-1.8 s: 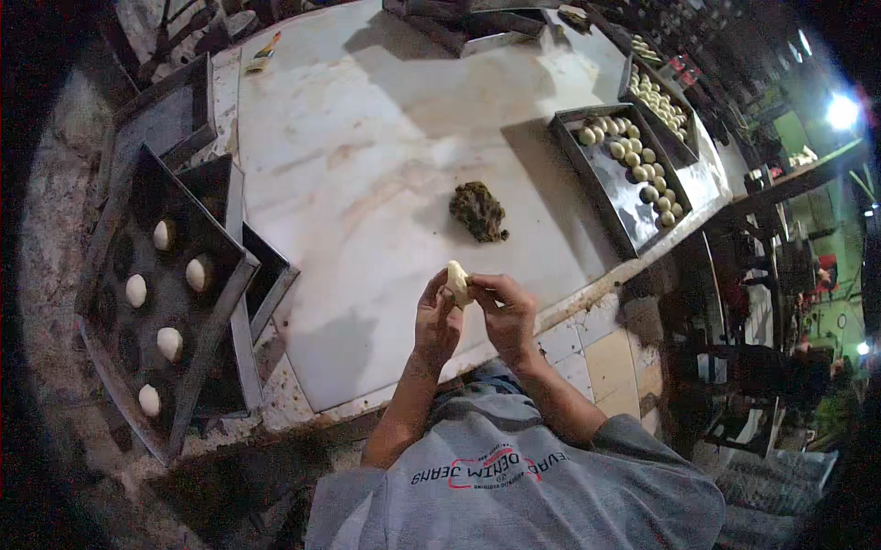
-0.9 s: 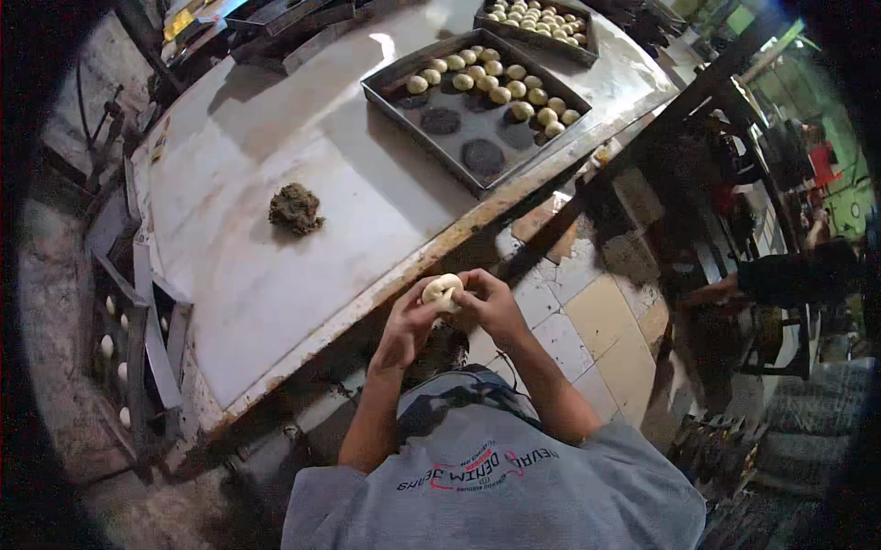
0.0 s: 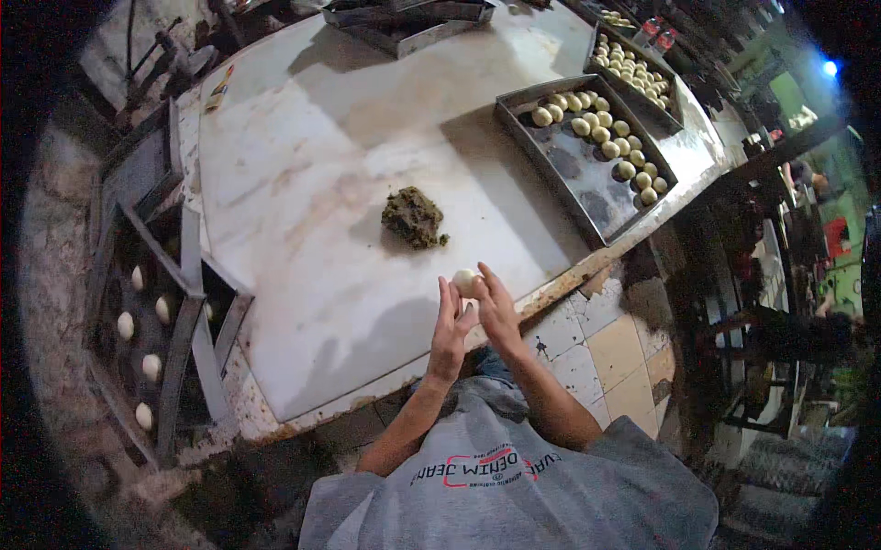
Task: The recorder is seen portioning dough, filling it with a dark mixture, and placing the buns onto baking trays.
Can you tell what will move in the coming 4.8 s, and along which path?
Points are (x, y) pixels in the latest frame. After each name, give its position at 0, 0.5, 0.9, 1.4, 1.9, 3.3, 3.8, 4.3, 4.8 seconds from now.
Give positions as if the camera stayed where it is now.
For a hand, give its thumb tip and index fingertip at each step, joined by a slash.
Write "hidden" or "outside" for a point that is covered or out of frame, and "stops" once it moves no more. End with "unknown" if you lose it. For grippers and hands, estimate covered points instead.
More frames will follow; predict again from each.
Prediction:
pale dough ball: (465, 283) hidden hidden hidden (137, 410) (122, 379) stops
pale dough ball: (542, 117) (542, 117) (525, 127) (497, 202) (318, 381) (454, 293) (375, 316) (363, 325) (463, 290)
portion of dark filling: hidden hidden hidden hidden hidden hidden (423, 199) (452, 239) hidden
left hand: (472, 310)/(444, 278) (513, 214)/(512, 216) (546, 139)/(539, 125) (482, 207)/(492, 191) (311, 397)/(316, 364) (439, 320)/(443, 298) (360, 333)/(361, 311) (354, 334)/(354, 322) (458, 305)/(454, 279)
right hand: (477, 279)/(482, 265) (484, 223)/(489, 212) (514, 260)/(507, 244) (524, 283)/(514, 266) (146, 400)/(119, 380) (412, 205)/(407, 195) (424, 203)/(420, 195) (457, 236)/(451, 229) (483, 304)/(479, 275)

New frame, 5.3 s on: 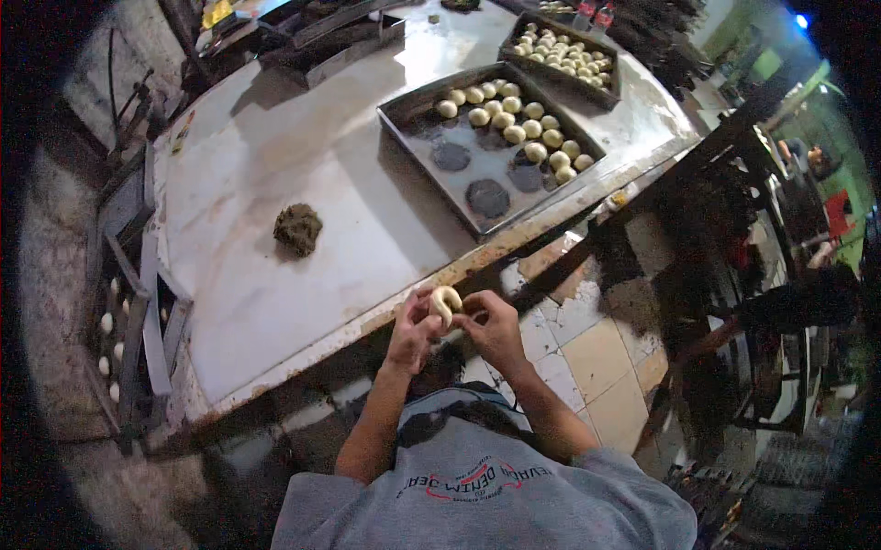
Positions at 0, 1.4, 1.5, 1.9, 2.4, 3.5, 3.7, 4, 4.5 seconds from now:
pale dough ball: (445, 304) (299, 367) (307, 359) (345, 301) hidden hidden (323, 269) (108, 271) (101, 302)
pale dough ball: (447, 109) (447, 109) (447, 109) (447, 109) (447, 109) (287, 288) (284, 316) (255, 352) (240, 353)
left hand: (440, 319)/(440, 291) (287, 378)/(281, 354) (296, 376)/(279, 346) (319, 339)/(312, 309) (365, 217)/(366, 215) (279, 297)/(279, 279) (275, 328)/(282, 305) (249, 363)/(257, 342) (233, 365)/(244, 344)
right hand: (456, 318)/(464, 303) (297, 370)/(299, 360) (314, 352)/(320, 343) (339, 302)/(360, 288) (377, 235)/(379, 224) (413, 284)/(397, 271) (312, 263)/(311, 255) (106, 269)/(105, 257) (111, 283)/(107, 272)

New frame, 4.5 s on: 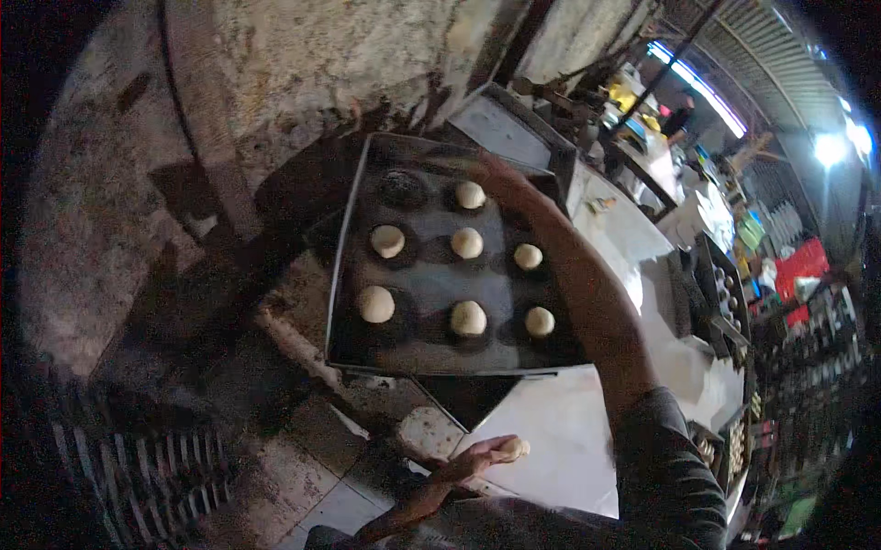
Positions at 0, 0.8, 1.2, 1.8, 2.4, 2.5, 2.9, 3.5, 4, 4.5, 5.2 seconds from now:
pale dough ball: (513, 448) (604, 518) (595, 504) (588, 467) (635, 467) (649, 478) (657, 510) (624, 505) (581, 486) (613, 515) (612, 526)
portion of dark filling: hidden hidden hidden hidden (662, 459) (664, 477) (660, 513) hidden hidden hidden hidden
left hand: (504, 453)/(517, 442) (604, 518)/(604, 517) (600, 498)/(595, 500) (590, 465)/(587, 467) (632, 472)/(634, 463) (649, 482)/(649, 472) (653, 514)/(653, 500) (623, 508)/(631, 497) (583, 487)/(576, 476) (614, 520)/(624, 507) (613, 528)/(625, 521)
right hand: (478, 182)/(484, 164) (622, 475)/(614, 470) (614, 426)/(610, 415) (624, 438)/(622, 431) (667, 465)/(662, 454) (666, 484)/(666, 474) (656, 531)/(683, 510) (634, 507)/(637, 501) (584, 506)/(602, 493) (623, 517)/(622, 515) (620, 525)/(625, 523)

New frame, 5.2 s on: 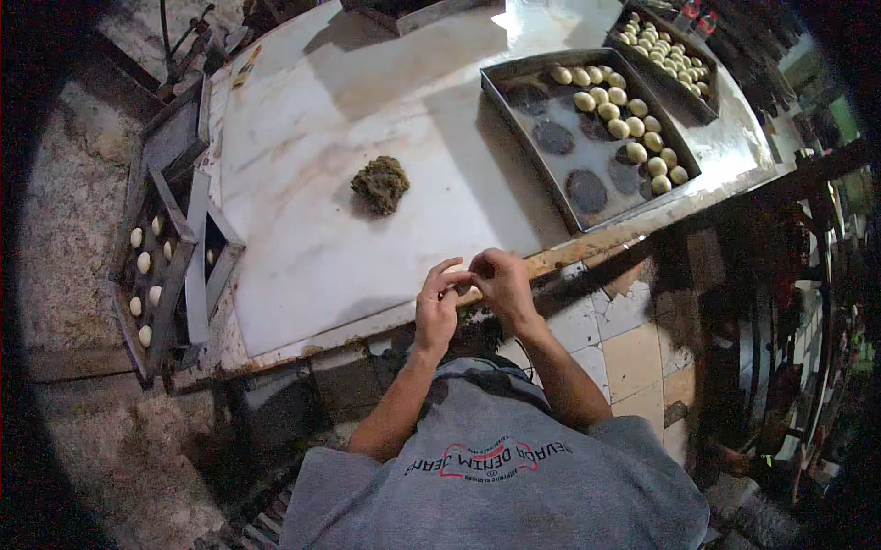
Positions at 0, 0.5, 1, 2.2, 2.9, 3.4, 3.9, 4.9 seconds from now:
pale dough ball: (468, 283) (463, 239) hidden (370, 184) (148, 206) stops
pale dough ball: (562, 76) (562, 76) (562, 76) (351, 284) (303, 313) (358, 247) (413, 278) (359, 243)
left hand: (455, 290)/(463, 268) (386, 260)/(395, 224) (507, 166)/(512, 159) (318, 287)/(334, 272) (268, 311)/(285, 302) (337, 248)/(337, 233) (391, 277)/(411, 272) (332, 246)/(339, 230)
right hand: (469, 277)/(473, 269) (448, 233)/(463, 229) (441, 234)/(442, 223) (355, 184)/(366, 169) (143, 187)/(141, 182) (339, 216)/(338, 217) (391, 167)/(392, 160) (393, 177)/(393, 171)

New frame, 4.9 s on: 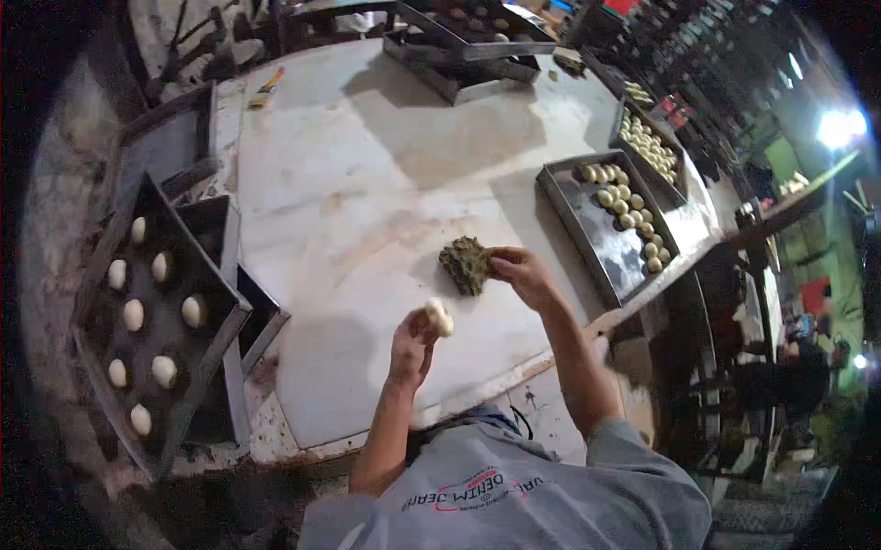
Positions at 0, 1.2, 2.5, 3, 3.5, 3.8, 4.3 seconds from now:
pale dough ball: (439, 318) (635, 407) (505, 329) (529, 310) (539, 305) (545, 302) (552, 298)
left hand: (435, 324)/(436, 306) (617, 407)/(622, 390) (490, 334)/(501, 314) (506, 316)/(503, 289) (469, 330)/(454, 309) (509, 329)/(487, 313) (464, 336)/(458, 318)
right hand: (497, 259)/(489, 251) (628, 401)/(634, 394) (501, 328)/(508, 320) (536, 305)/(535, 298) (529, 279)/(535, 265) (542, 298)/(538, 290) (546, 301)/(539, 285)

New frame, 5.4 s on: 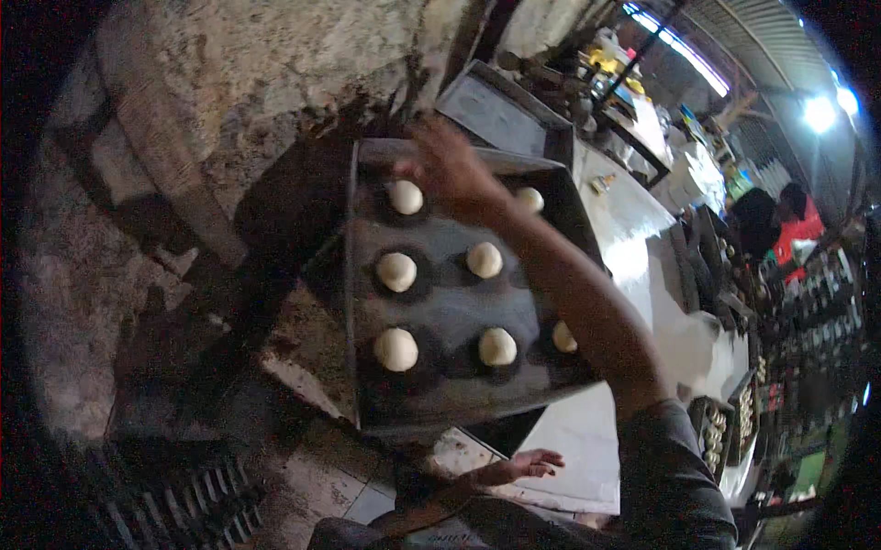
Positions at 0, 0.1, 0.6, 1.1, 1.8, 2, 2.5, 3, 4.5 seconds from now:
left hand: (549, 472)/(564, 461) (552, 472)/(567, 462) (587, 447)/(587, 441) (565, 465)/(567, 459) (509, 478)/(519, 464) (502, 482)/(514, 471) (566, 527)/(567, 524) outside unknown
right hand: (417, 167)/(430, 127) (539, 153)/(555, 116) (654, 424)/(655, 419) (638, 411)/(638, 409) (529, 313)/(515, 289) (527, 327)/(526, 313) outside outside unknown

